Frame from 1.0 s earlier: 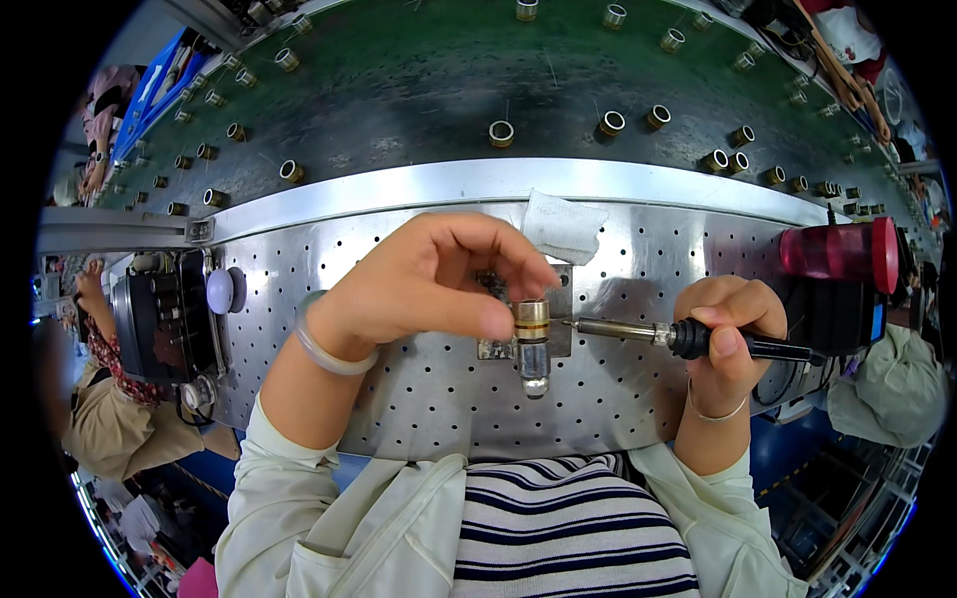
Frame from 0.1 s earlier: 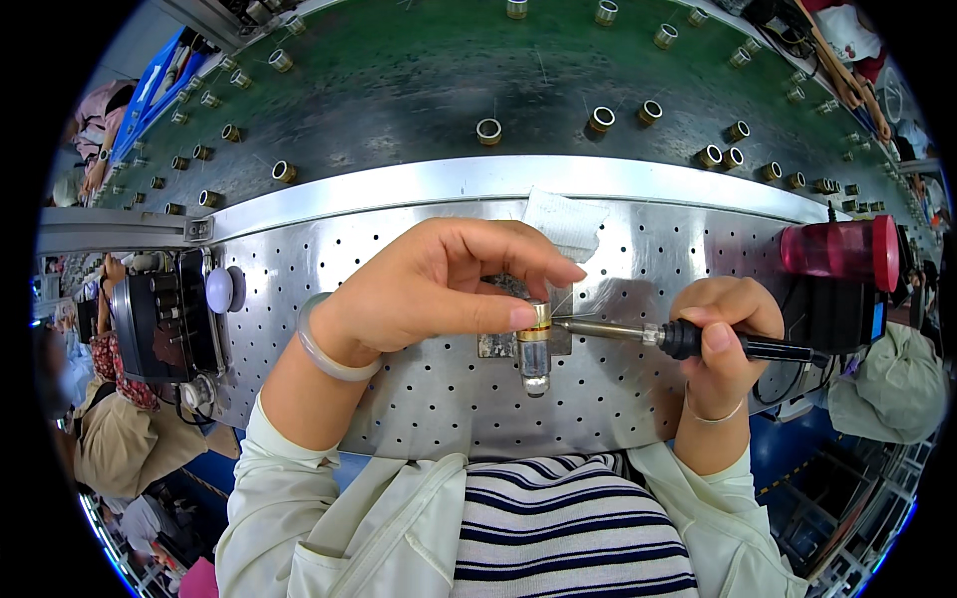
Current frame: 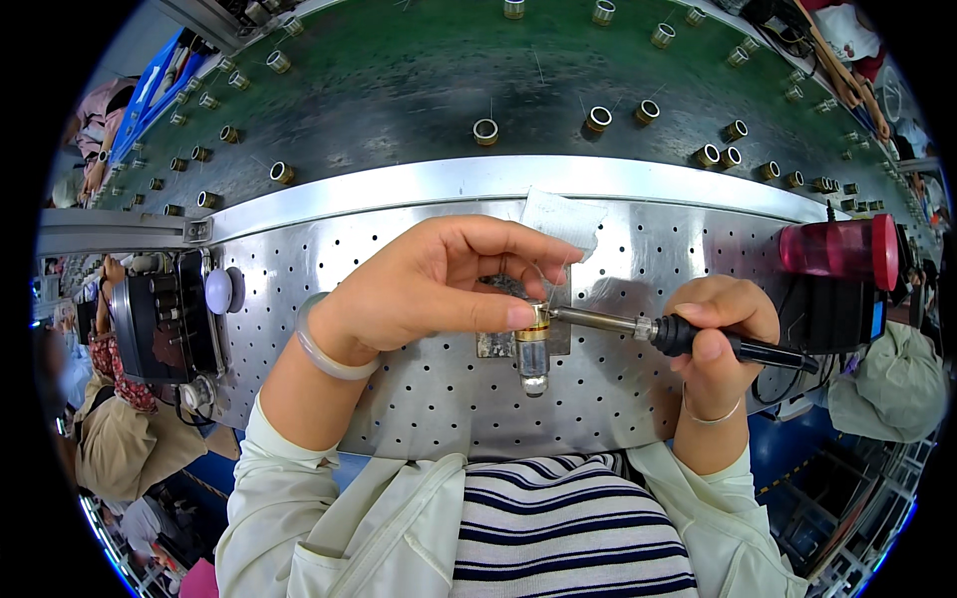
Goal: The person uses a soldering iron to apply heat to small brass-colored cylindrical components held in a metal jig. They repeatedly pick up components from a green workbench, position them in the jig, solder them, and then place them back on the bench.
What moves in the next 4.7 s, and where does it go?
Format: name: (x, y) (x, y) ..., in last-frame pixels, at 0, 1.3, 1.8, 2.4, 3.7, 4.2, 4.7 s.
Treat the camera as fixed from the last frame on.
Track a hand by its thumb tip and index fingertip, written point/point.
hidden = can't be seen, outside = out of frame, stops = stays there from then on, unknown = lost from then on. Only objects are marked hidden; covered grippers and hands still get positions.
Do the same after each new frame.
left hand: (534, 321)/(575, 265) (512, 345)/(517, 321) (512, 333)/(538, 302) (518, 322)/(548, 292) (519, 332)/(553, 291) (519, 330)/(553, 292) (528, 312)/(551, 294)
right hand: (696, 329)/(692, 317) (679, 358)/(685, 324) (675, 357)/(684, 329) (674, 362)/(686, 331) (690, 350)/(698, 325) (681, 346)/(688, 325) (677, 352)/(689, 330)

